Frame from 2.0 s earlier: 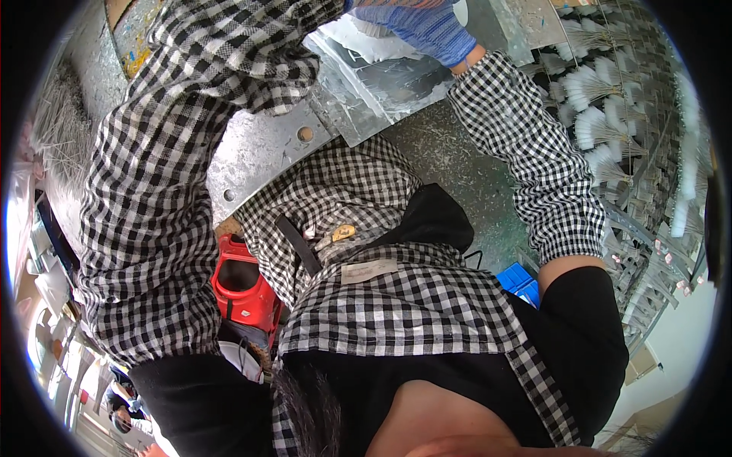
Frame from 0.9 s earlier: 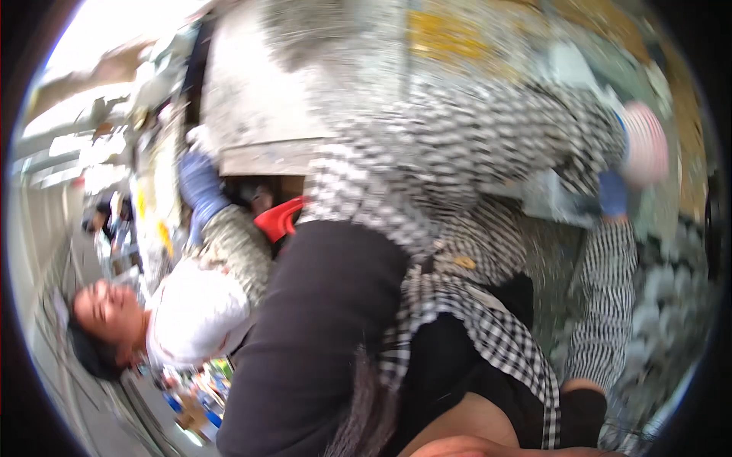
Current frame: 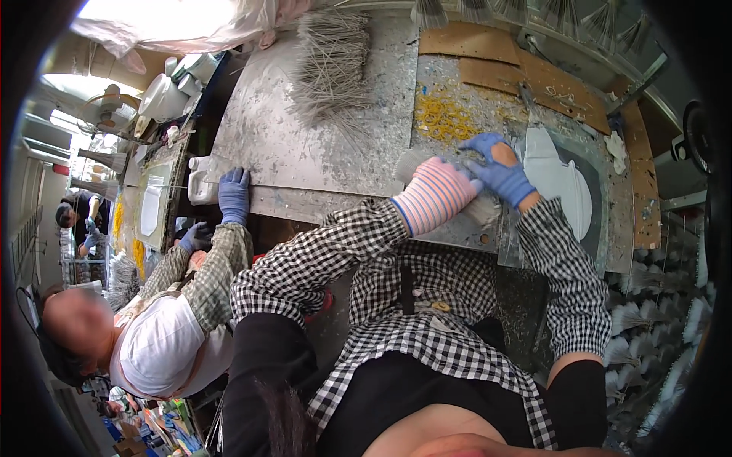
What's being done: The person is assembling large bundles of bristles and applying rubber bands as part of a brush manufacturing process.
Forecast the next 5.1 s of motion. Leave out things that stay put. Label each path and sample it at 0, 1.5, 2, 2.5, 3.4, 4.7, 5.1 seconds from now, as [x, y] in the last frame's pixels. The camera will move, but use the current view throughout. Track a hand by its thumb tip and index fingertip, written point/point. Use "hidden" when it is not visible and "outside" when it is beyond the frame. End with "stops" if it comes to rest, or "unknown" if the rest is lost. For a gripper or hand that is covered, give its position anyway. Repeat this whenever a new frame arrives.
grey bristle bundle with yellow rubber band: [451, 189] [417, 157] [474, 199] [446, 224] [424, 243] [383, 261] [367, 260]
left hand: [460, 199]/[467, 186] [443, 177]/[429, 158] [463, 225]/[461, 207] [467, 238]/[454, 211] [417, 235]/[427, 236] [367, 253]/[386, 252] [362, 256]/[374, 243]
right hand: [467, 162]/[464, 145] [431, 175]/[428, 118] [477, 124]/[465, 128] [427, 217]/[422, 193] [466, 204]/[464, 197] [426, 217]/[430, 212] [429, 215]/[432, 210]

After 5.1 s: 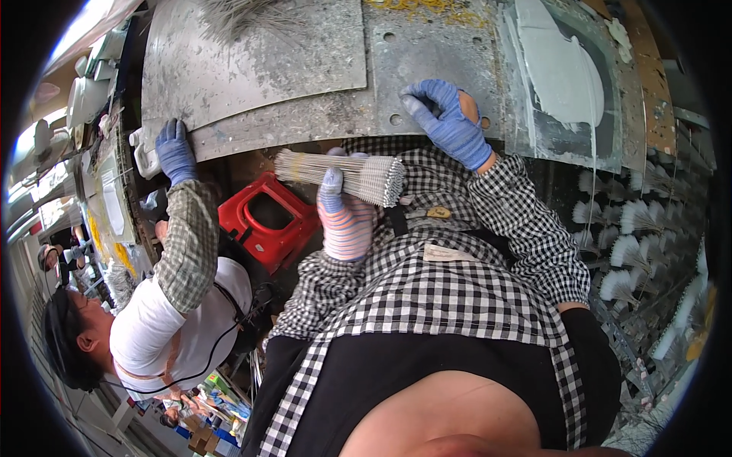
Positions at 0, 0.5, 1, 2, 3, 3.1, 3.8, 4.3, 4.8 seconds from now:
grey bristle bundle with yellow rubber band: [341, 174] [366, 92] [415, 44] [583, 82] [574, 85] [573, 85] [449, 68] [396, 128] [327, 168]
left hand: [331, 171]/[345, 150] [384, 77]/[390, 76] [444, 43]/[440, 35] [567, 69]/[591, 64] [560, 76]/[578, 70] [558, 76]/[577, 71] [427, 37]/[455, 44] [414, 135]/[417, 122] [330, 174]/[315, 156]
right hand: [409, 102]/[411, 96] [425, 130]/[425, 116] [444, 105]/[450, 84] [547, 75]/[546, 50] [535, 81]/[538, 59] [536, 79]/[536, 58] [596, 130]/[600, 120] [476, 106]/[480, 98] [418, 102]/[420, 95]

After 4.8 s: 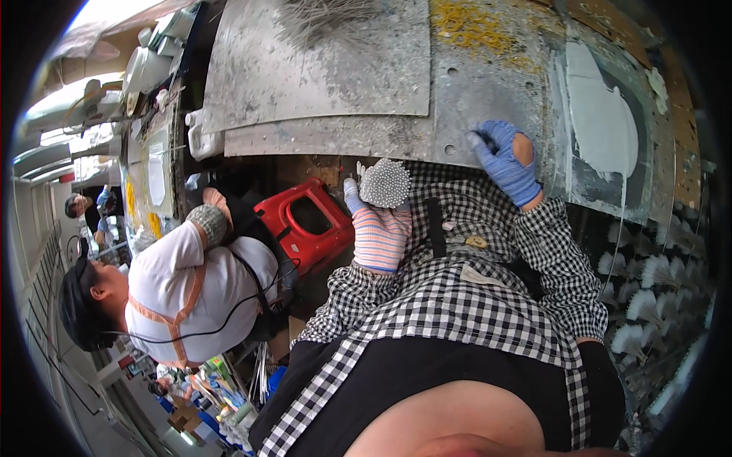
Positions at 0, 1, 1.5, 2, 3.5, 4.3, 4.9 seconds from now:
grey bristle bundle with yellow rubber band: [383, 184] [353, 196] [362, 199] [367, 198] [353, 179] [363, 151] [363, 141]
left hand: [386, 191]/[373, 171] [336, 178]/[349, 171] [351, 179]/[374, 168] [361, 179]/[379, 166] [374, 193]/[362, 141] [396, 175]/[376, 110] [383, 163]/[372, 100]
right hand: [475, 138]/[476, 130] [413, 143]/[414, 133] [364, 205]/[384, 183] [375, 199]/[383, 188] [398, 189]/[390, 177] [400, 171]/[404, 159] [400, 167]/[403, 159]

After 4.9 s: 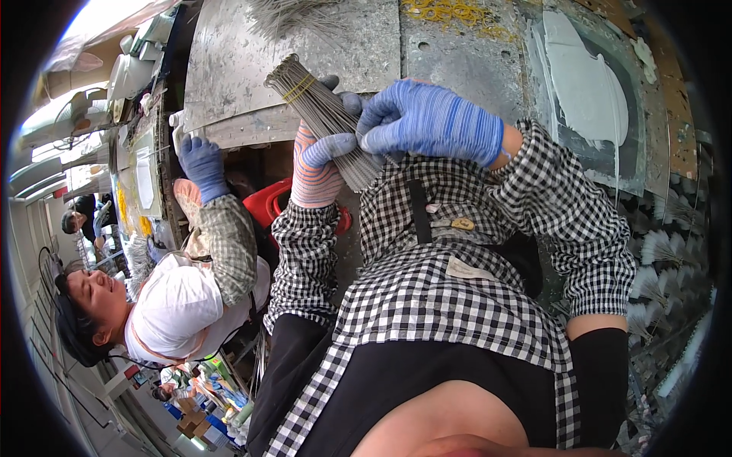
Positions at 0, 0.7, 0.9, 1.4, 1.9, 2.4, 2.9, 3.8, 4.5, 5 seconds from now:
grey bristle bundle with yellow rubber band: [327, 122] [343, 123] [346, 122] [339, 108] [348, 89] [461, 53] [616, 99] [598, 110] [601, 106] [596, 117]
left hand: [348, 143]/[335, 80] [336, 127]/[350, 88] [331, 125]/[352, 90] [345, 120]/[343, 73] [365, 100]/[367, 71] [499, 56]/[490, 14] [600, 90]/[623, 84] [592, 91]/[603, 91] stops
right hand: [367, 146]/[372, 138] [353, 126]/[359, 127] [352, 122]/[358, 124] [364, 124]/[371, 122] [390, 119]/[394, 102] [487, 88]/[482, 64] [577, 92]/[576, 69] [574, 100]/[577, 85] [572, 94]/[578, 78] [565, 100]/[574, 84]

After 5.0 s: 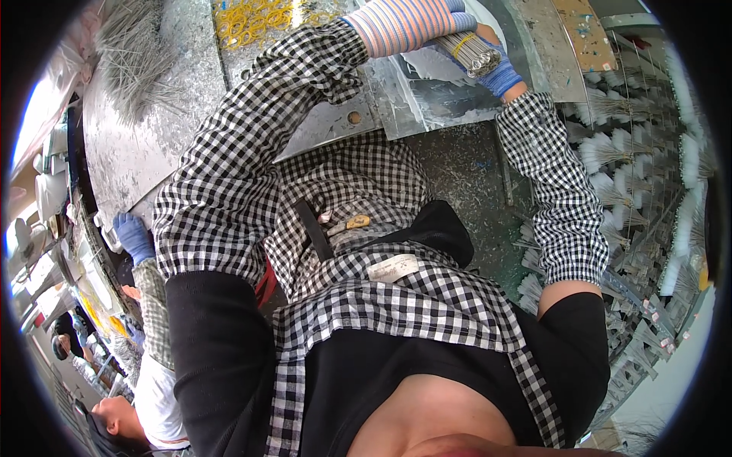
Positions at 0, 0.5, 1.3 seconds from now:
grey bristle bundle with yellow rubber band: [465, 49] [464, 38] [247, 233]
left hand: [449, 27]/[462, 22] [433, 29]/[460, 8] [242, 239]/[238, 222]
right hand: [441, 50]/[445, 30] [448, 44]/[449, 24] [291, 134]/[295, 126]

